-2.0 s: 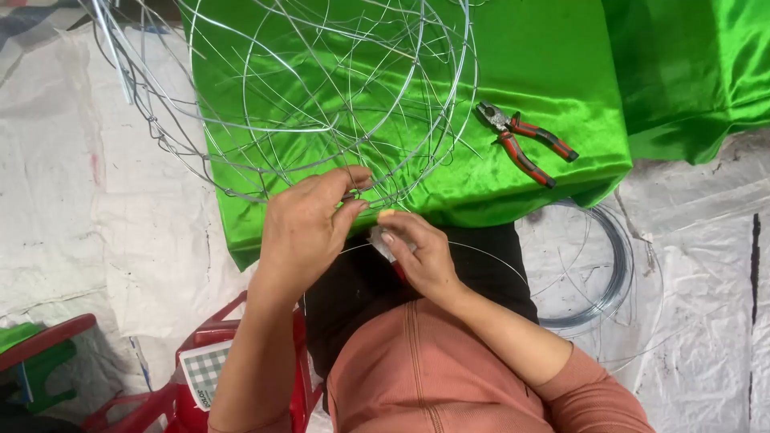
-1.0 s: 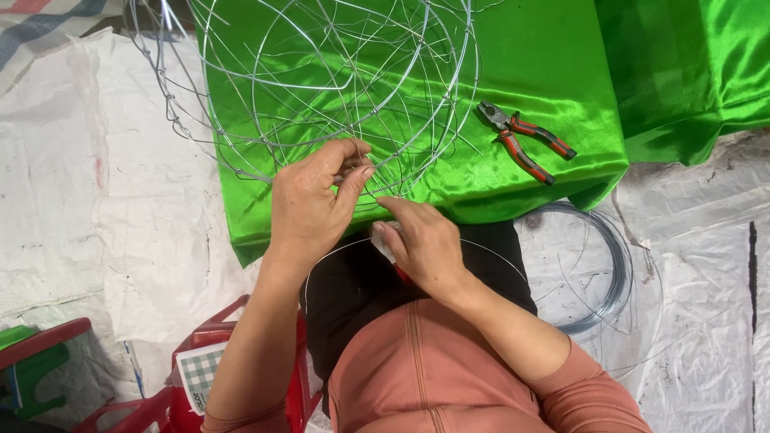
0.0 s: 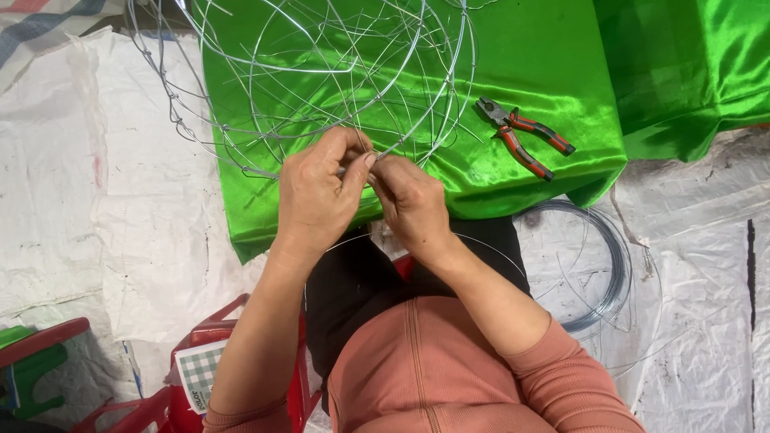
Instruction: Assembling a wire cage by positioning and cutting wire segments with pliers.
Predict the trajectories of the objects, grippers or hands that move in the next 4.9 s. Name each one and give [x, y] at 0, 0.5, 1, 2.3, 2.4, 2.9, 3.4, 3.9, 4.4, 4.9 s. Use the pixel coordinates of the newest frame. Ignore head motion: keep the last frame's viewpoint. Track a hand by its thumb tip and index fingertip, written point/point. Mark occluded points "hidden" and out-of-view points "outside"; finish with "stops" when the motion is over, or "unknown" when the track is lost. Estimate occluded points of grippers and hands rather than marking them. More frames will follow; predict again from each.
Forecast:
left hand: [368, 156]/[369, 151] [369, 164]/[367, 135] [349, 224]/[354, 218] [395, 195]/[395, 192] [395, 196]/[395, 193] [386, 196]/[390, 187] [319, 230]/[318, 217] [320, 207]/[313, 187] [330, 191]/[330, 192] [338, 193]/[338, 194]
right hand: [368, 173]/[365, 171] [412, 190]/[406, 183] [428, 199]/[423, 191] [417, 176]/[411, 175] [420, 175]/[415, 174] [414, 186]/[412, 169] [430, 203]/[428, 189] [368, 238]/[361, 236] [356, 200]/[354, 201] [355, 216]/[351, 212]

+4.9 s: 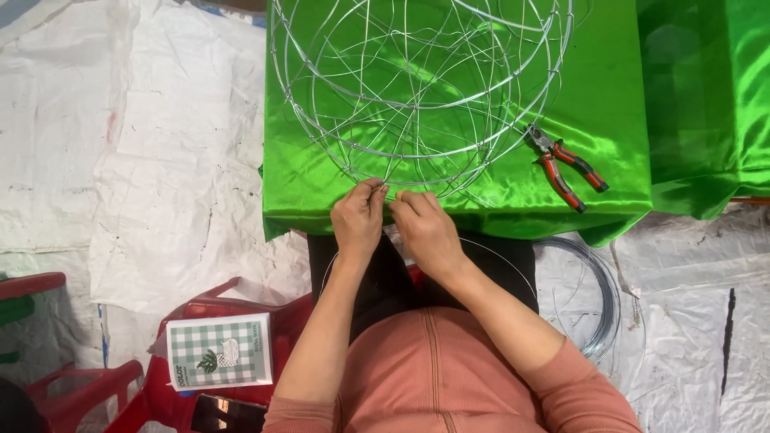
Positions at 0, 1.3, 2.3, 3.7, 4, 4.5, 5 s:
red and black pliers: [557, 160] [557, 160] [557, 160] [433, 268] [418, 241] [419, 240] [424, 244]
left hand: [383, 186]/[381, 186] [400, 199]/[399, 206] [402, 199]/[399, 203] [397, 176]/[401, 181] [397, 177]/[402, 179] [401, 173]/[406, 178] [403, 177]/[408, 184]
right hand: [397, 210]/[394, 206] [401, 190]/[395, 186] [448, 211]/[436, 203] [439, 300]/[412, 267] [424, 285]/[411, 253] [422, 277]/[415, 246] [421, 276]/[420, 254]

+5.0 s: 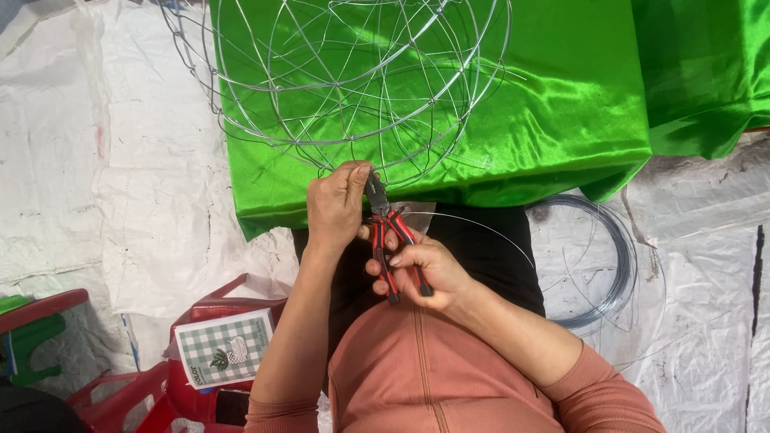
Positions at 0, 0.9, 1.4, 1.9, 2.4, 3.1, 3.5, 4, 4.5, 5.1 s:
round silver wire cage: [355, 54] [366, 51] [364, 41] [364, 41] [364, 41] [366, 22] outside outside outside outside
red and black pliers: [389, 233] [419, 239] [416, 242] [556, 160] [550, 114] [550, 120] stops
left hand: [363, 163]/[372, 168] [344, 174]/[349, 156] [341, 192]/[338, 182] [294, 190]/[291, 176] [258, 177]/[245, 155] [222, 122]/[198, 91] [256, 56]/outside [293, 15]/outside [275, 20]/outside [243, 106]/[249, 94]
right hand: [389, 267]/[386, 244] [418, 281]/[405, 249] [418, 276]/[401, 247] [548, 202]/[542, 173] [542, 144]/[560, 128] outside outside outside outside [560, 26]/[548, 18]

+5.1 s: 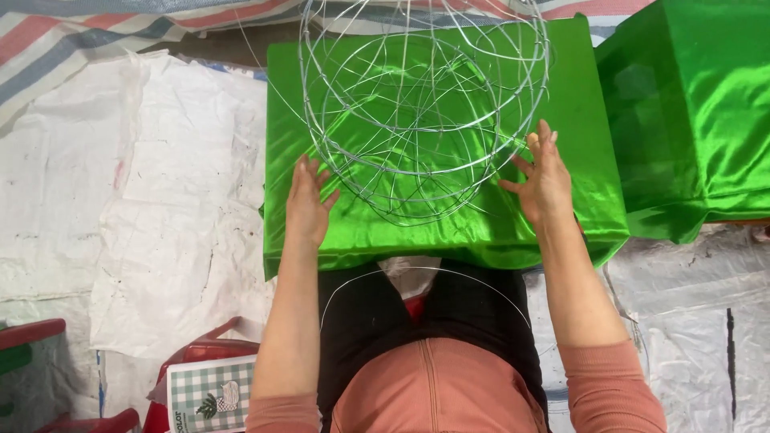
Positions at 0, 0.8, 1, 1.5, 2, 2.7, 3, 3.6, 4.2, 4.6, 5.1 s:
round silver wire cage: [423, 90] [427, 89] [424, 93] [421, 93] [426, 106] [426, 116] [434, 117] [456, 105] [459, 98] [451, 94] [465, 100]
left hand: [297, 163]/[297, 153] [345, 156]/[349, 159] [342, 157]/[350, 151] [354, 181]/[360, 174] [357, 187]/[361, 177] [340, 203]/[336, 190] [350, 217]/[342, 201] [372, 210]/[377, 200] [346, 193]/[335, 183] [384, 192]/[384, 173] [405, 180]/[398, 186]
right hand: [558, 132]/[546, 123] [599, 150]/[608, 131] [482, 234]/[474, 224] [472, 232]/[467, 234] [456, 235]/[453, 239] [482, 229]/[470, 240] [485, 229]/[474, 239] [490, 231]/[482, 222] [486, 225]/[479, 225] [490, 224]/[485, 224] [490, 222]/[488, 222]

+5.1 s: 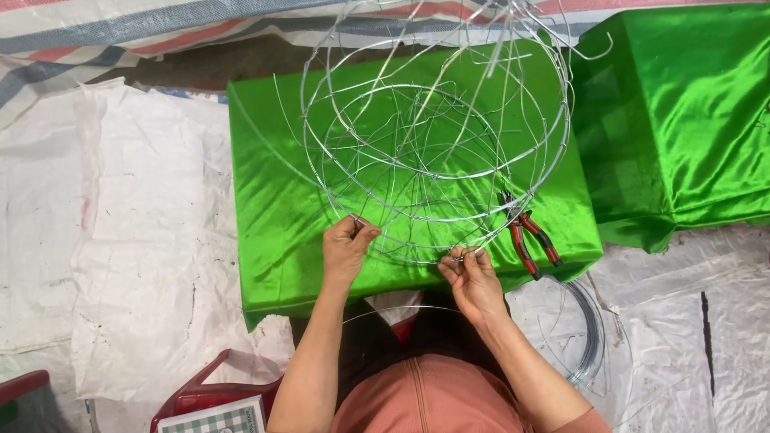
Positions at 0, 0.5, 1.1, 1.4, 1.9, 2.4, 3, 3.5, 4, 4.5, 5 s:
round silver wire cage: [436, 130] [433, 139] [455, 126] [466, 117] [468, 120] [462, 124] [479, 134] [478, 130] [471, 133] [467, 134] [467, 145]
left hand: [380, 225]/[374, 231] [377, 232]/[376, 231] [341, 203]/[342, 184] [392, 235]/[381, 220] [408, 226]/[423, 222] [406, 224]/[417, 226] [435, 239]/[439, 237] [413, 234]/[418, 234] [406, 235]/[410, 238] [402, 237]/[416, 237] [392, 244]/[402, 232]
right hand: [470, 253]/[468, 253] [444, 299]/[439, 288] [497, 206]/[479, 203] [518, 189]/[499, 190] [518, 204]/[497, 202] [505, 210]/[485, 192] [459, 245]/[457, 248] [455, 250]/[459, 251] [441, 213]/[465, 211] [447, 206]/[448, 208] [498, 248]/[500, 236]

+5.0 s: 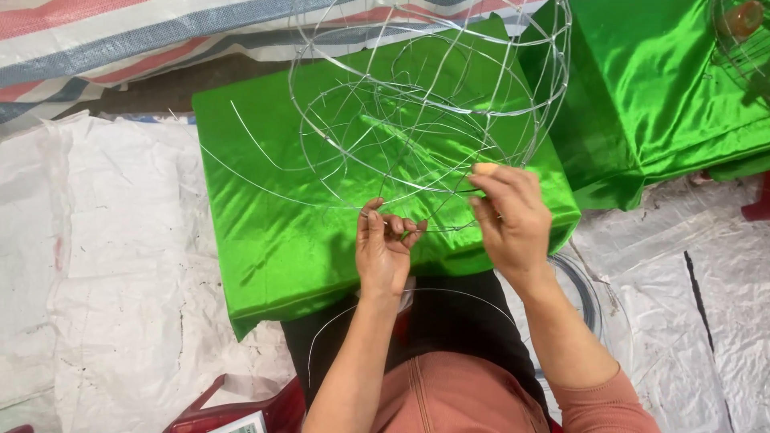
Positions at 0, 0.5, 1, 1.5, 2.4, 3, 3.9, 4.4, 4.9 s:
round silver wire cage: [427, 99] [412, 100] [396, 120] [390, 118] [385, 116] [403, 128] [389, 138] stops
red and black pliers: [507, 205] [507, 205] [507, 205] [507, 205] [507, 195] [475, 273] [455, 256] [451, 253] [461, 243]
left hand: [370, 213]/[379, 201] [388, 253]/[358, 233] [397, 223]/[414, 227] [394, 225]/[408, 228] [404, 233]/[404, 221] [400, 227]/[405, 217] [402, 228]/[402, 226] [404, 224]/[396, 254] [394, 236]/[405, 209]
right hand: [470, 191]/[469, 177] [439, 201]/[430, 207] [437, 241]/[426, 234] [432, 246]/[423, 244] [499, 218]/[509, 216] [470, 325]/[448, 307] [461, 302]/[440, 289] [456, 291]/[450, 287] [469, 265]/[457, 268]

